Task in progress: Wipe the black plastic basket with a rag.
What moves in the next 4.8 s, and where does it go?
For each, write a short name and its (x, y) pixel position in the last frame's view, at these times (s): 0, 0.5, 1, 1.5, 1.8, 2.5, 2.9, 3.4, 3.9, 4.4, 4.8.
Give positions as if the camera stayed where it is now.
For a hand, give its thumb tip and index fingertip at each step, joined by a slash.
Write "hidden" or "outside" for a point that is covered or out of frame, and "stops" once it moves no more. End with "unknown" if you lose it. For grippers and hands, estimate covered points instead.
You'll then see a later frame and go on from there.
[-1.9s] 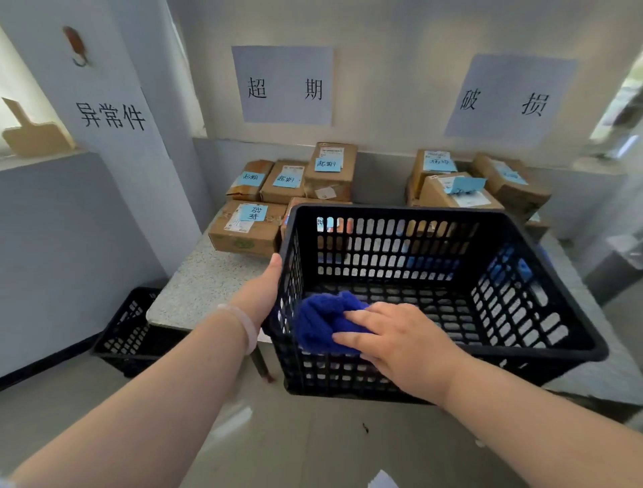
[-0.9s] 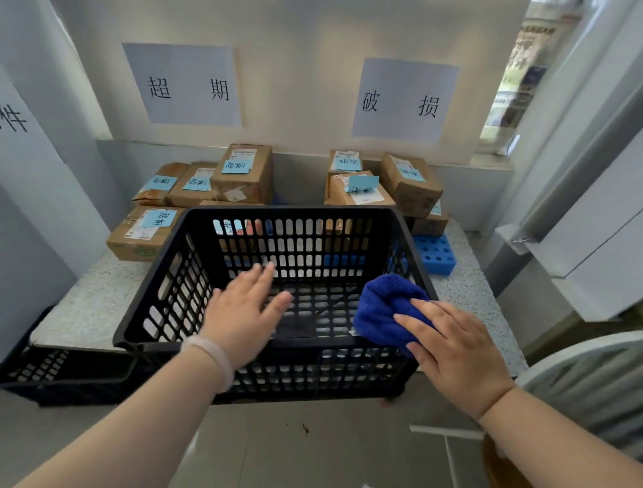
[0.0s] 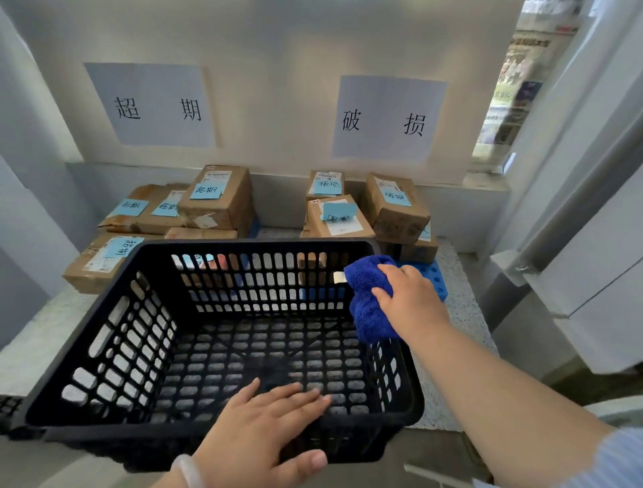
black plastic basket: (241, 347) (247, 339) (239, 358) (231, 369) (223, 361) (192, 312) (167, 293) (151, 285) (160, 303) (168, 297) (190, 294)
blue rag: (374, 297) (364, 267) (378, 310) (364, 374) (319, 368) (251, 266) (178, 273) (171, 304) (141, 352) (150, 383) (167, 275)
left hand: (326, 448)/(328, 414) (303, 422)/(324, 409) (325, 438)/(330, 365) (330, 410)/(319, 355) (306, 378)/(298, 331) (118, 268)/(128, 242) (86, 263)/(88, 236) (80, 263)/(84, 236) (81, 263)/(93, 239) (93, 268)/(99, 237) (109, 272)/(113, 243)
right hand: (376, 284)/(382, 262) (368, 255)/(374, 238) (379, 314)/(387, 280) (382, 397)/(365, 385) (336, 360)/(319, 343) (245, 250)/(278, 248) (167, 267)/(191, 249) (156, 305)/(155, 298) (128, 337)/(141, 322) (157, 358)/(142, 361) (192, 272)/(186, 275)

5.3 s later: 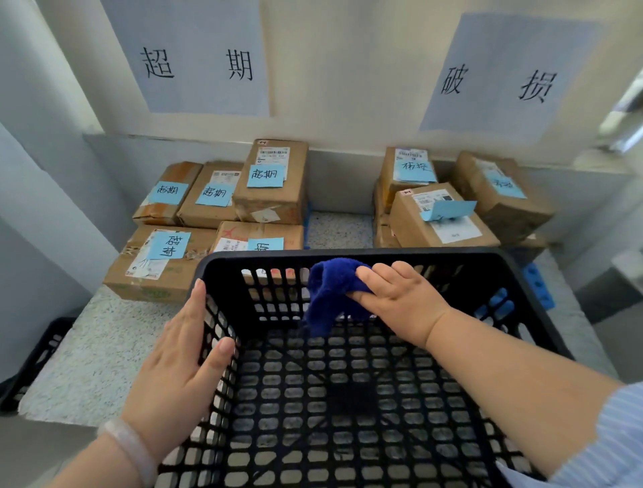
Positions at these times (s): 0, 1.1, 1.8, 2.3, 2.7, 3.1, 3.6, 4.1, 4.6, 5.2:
black plastic basket: (357, 372) (367, 362) (367, 355) (360, 355) (361, 385) (374, 386) stops
blue rag: (335, 292) (447, 302) (423, 331) (316, 360) (325, 397) (349, 353) (381, 343) outside outside (634, 369)
left hand: (225, 345)/(204, 277) (240, 340)/(217, 277) (245, 341)/(222, 285) (240, 339)/(220, 279) (251, 348)/(230, 285) (349, 337)/(326, 321) (377, 321)/(352, 277) outside/(634, 233) outside (634, 364)/(596, 311)
right hand: (378, 300)/(354, 291) (457, 313)/(454, 299) (433, 344)/(423, 331) (324, 384)/(314, 376) (333, 378)/(311, 363) (370, 346)/(359, 305) (392, 324)/(393, 301) outside outside (614, 348)/(611, 330)

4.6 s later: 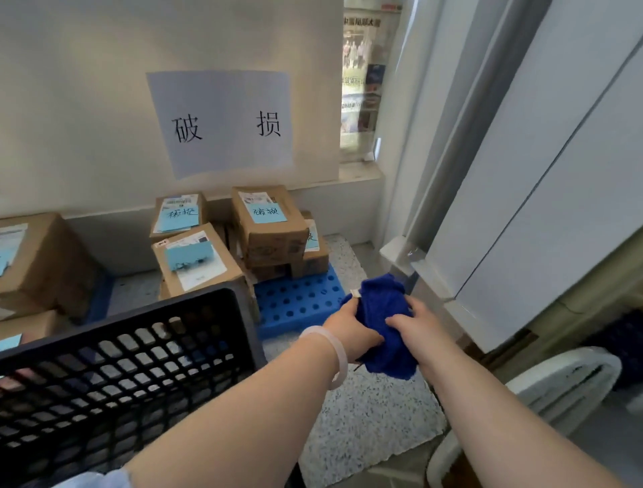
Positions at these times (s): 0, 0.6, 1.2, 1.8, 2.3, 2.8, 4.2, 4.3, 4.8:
black plastic basket: (121, 402) (121, 402) (121, 402) (168, 437) (148, 470) outside outside outside outside
blue rag: (385, 327) (374, 349) (350, 373) (350, 373) (350, 373) (350, 373) hidden hidden hidden
left hand: (382, 337)/(373, 310) (374, 344)/(354, 304) (216, 310)/(192, 262) outside outside unknown
right hand: (385, 318)/(390, 297) (366, 333)/(371, 315) (230, 312)/(240, 266) (221, 424)/(268, 339) (184, 448)/(258, 368) outside unknown

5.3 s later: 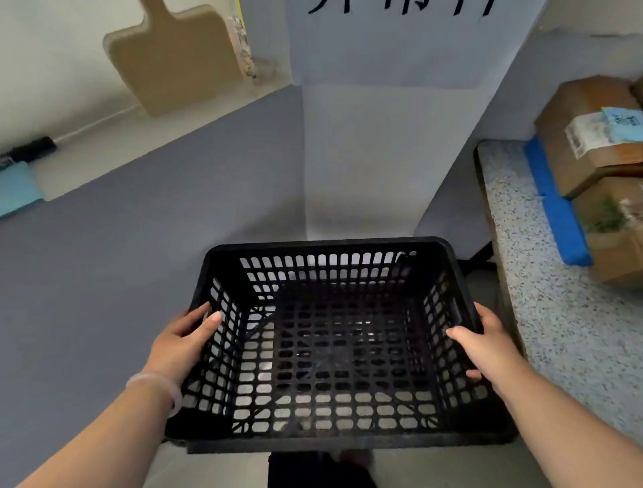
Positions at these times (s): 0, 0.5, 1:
black plastic basket: (334, 344) (350, 319) (352, 318)
left hand: (221, 311)/(214, 299) (262, 291)/(259, 288) (268, 297)/(265, 291)
right hand: (451, 328)/(471, 301) (444, 318)/(455, 297) (437, 318)/(450, 299)

